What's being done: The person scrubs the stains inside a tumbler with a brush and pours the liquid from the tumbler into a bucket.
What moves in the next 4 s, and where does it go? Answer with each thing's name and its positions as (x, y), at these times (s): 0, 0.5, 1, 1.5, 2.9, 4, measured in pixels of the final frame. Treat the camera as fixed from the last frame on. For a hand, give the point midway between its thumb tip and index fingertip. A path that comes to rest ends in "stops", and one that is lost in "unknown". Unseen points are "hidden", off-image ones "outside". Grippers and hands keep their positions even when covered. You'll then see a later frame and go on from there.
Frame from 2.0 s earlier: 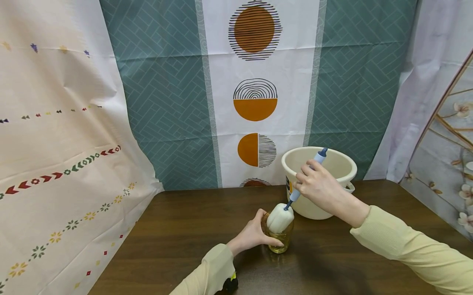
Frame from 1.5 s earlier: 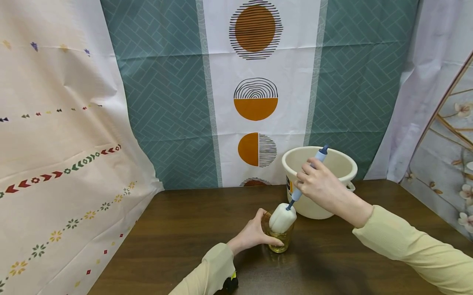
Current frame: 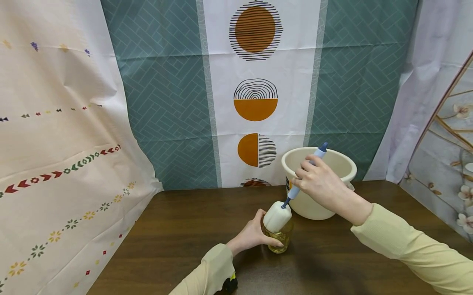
sponge brush with blue handle: (296, 188) (297, 189) (298, 190) (297, 192) (302, 193) (324, 201)
right hand: (296, 179) (300, 179) (302, 180) (298, 185) (306, 185) (332, 196)

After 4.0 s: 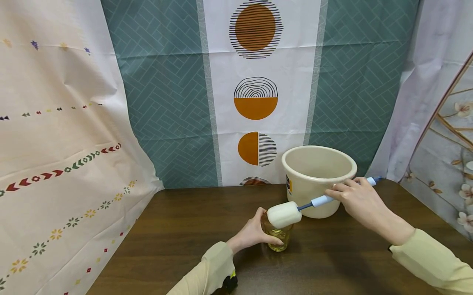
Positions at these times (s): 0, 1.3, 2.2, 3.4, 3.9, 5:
sponge brush with blue handle: (324, 200) (327, 212) (357, 220) (356, 237) stops
right hand: (332, 194) (335, 216) (368, 225) (364, 239) stops

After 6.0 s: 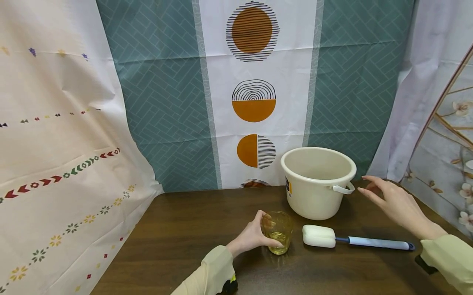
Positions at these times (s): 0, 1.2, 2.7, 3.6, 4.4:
amber glass tumbler: (278, 232) (278, 232) (279, 233) (268, 209) (264, 172)
left hand: (272, 232) (272, 231) (273, 231) (264, 207) (261, 167)
right hand: (362, 185) (350, 163) stops

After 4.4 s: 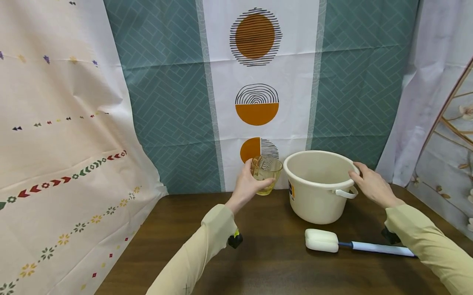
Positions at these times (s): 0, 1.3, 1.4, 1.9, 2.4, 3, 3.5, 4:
amber glass tumbler: (266, 175) (274, 152) (275, 151) (282, 150) (290, 150) (293, 150) (288, 147) (282, 158)
left hand: (262, 169) (275, 151) (277, 151) (286, 149) (297, 146) (303, 147) (289, 147) (279, 161)

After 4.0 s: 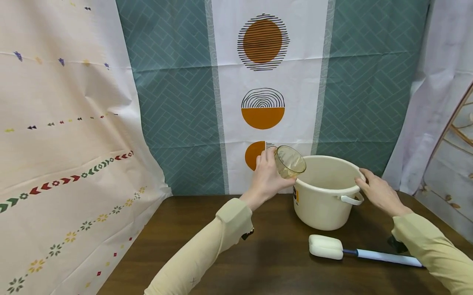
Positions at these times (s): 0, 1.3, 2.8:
amber glass tumbler: (287, 161) (270, 233) (268, 238)
left hand: (285, 165) (268, 230) (264, 237)

